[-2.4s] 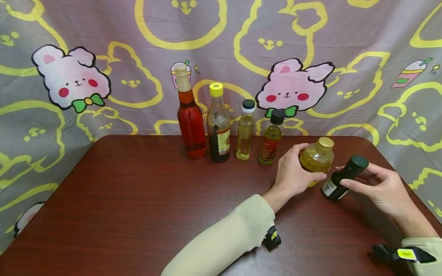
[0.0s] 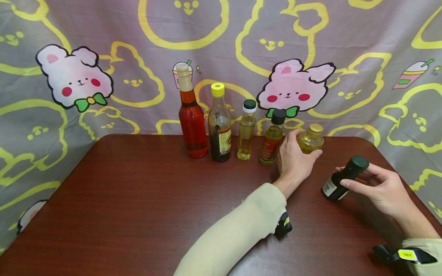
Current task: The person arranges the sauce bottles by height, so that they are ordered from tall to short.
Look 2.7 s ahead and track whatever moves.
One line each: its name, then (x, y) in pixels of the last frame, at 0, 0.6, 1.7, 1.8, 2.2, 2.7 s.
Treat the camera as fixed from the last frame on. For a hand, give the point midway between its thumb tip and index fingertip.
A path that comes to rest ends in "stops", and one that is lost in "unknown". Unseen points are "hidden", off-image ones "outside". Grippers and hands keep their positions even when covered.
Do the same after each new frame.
small dark green bottle with white label: (344, 179) (344, 180) (349, 150) (345, 147) (339, 150) (339, 151)
right hand: (343, 174) (345, 174) (351, 148) (347, 146) (340, 146) (341, 148)

